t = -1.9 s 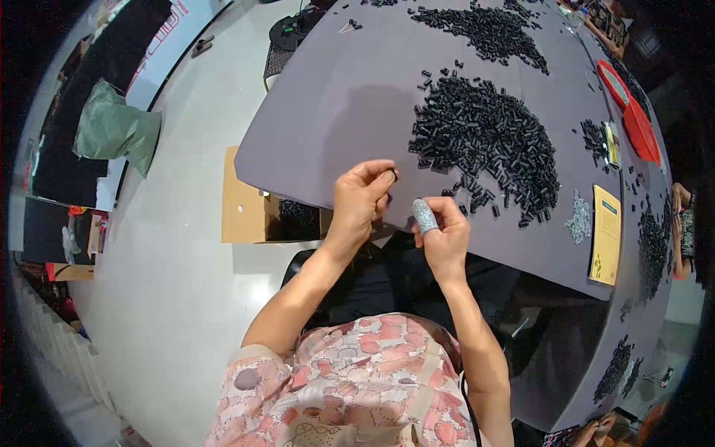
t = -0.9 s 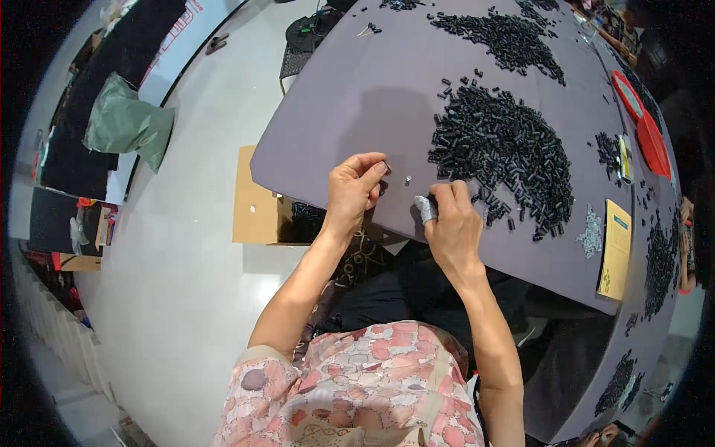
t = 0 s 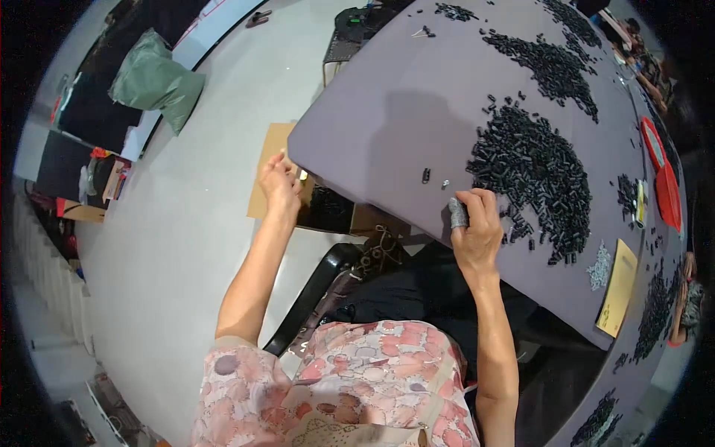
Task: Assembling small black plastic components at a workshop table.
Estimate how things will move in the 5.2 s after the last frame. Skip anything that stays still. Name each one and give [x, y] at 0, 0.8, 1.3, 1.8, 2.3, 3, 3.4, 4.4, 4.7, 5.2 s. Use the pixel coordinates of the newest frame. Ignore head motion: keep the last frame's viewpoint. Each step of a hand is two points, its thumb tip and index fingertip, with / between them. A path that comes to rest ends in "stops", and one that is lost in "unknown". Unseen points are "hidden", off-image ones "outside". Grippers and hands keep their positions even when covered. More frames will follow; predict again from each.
tiny silver spring: [445, 183] [450, 200] [478, 235] [486, 242] [486, 245] [484, 246] [487, 248] stops
left hand: [282, 162]/[286, 153] [380, 229]/[380, 234] [471, 239]/[475, 234] [480, 245]/[483, 242] [480, 246]/[482, 247] [480, 237]/[480, 247] [483, 245]/[481, 250] [483, 253]/[483, 250] stops
right hand: [465, 212]/[465, 196] [461, 211]/[458, 197] [482, 242]/[484, 232] [491, 248]/[489, 245] [488, 255]/[492, 248] [487, 265]/[494, 247] [489, 261]/[496, 247] [492, 258]/[488, 256] [490, 264]/[494, 253] [491, 264]/[494, 256]

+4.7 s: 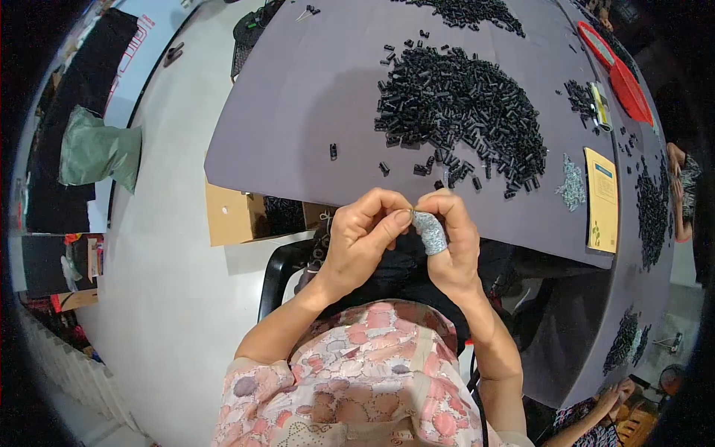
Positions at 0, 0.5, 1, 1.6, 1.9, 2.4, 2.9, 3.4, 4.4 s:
left hand: [405, 214]/[407, 213] [409, 215]/[410, 212] [412, 211]/[416, 215] [414, 212]/[416, 212] [410, 209]/[413, 211] [414, 212]/[413, 213] [410, 210]/[412, 219] [421, 213]/[421, 224] [422, 213]/[423, 217]
right hand: [424, 221]/[422, 208] [426, 220]/[426, 210] [429, 226]/[429, 210] [428, 215]/[423, 209] [427, 214]/[420, 208] [428, 221]/[423, 208] [433, 228]/[419, 204] [428, 234]/[426, 212] [439, 232]/[429, 210]

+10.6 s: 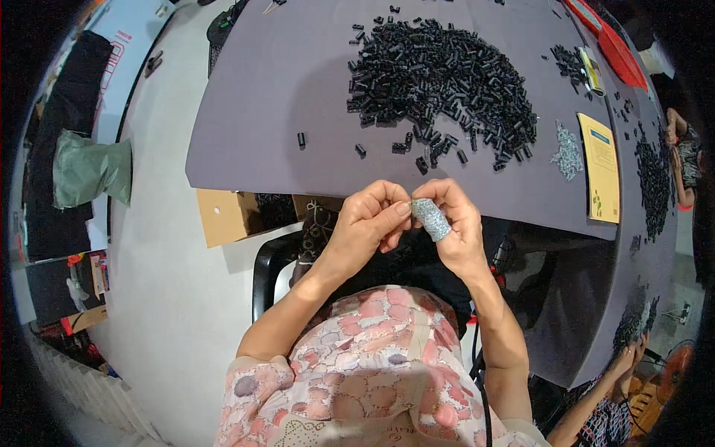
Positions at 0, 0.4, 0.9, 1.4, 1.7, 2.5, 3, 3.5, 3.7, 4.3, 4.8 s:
black plastic shell piece: [301, 140] [301, 140] [301, 140] [301, 140] [302, 140] [404, 201] [394, 199] [396, 205] [381, 195] [336, 169] [364, 177]
black plastic shell piece: [361, 150] [361, 150] [361, 150] [361, 150] [361, 150] [361, 150] [361, 150] [361, 150] [361, 150] [364, 151] [375, 184]
left hand: [407, 201]/[408, 206] [399, 196]/[400, 204] [410, 199]/[411, 205] [367, 185]/[368, 190] [313, 139]/[298, 138] [398, 206]/[398, 192] [379, 189]/[386, 187] [384, 193]/[390, 193] [378, 197]/[384, 196] [323, 160]/[335, 158] [352, 171]/[363, 161]
right hand: [424, 209]/[420, 199] [477, 183]/[478, 175] [480, 194]/[481, 178] [409, 211]/[398, 202] [409, 214]/[399, 204] [428, 209]/[421, 193] [424, 215]/[419, 197] [413, 216]/[412, 205] [394, 209]/[399, 205] [385, 166]/[380, 153] [393, 194]/[382, 188]

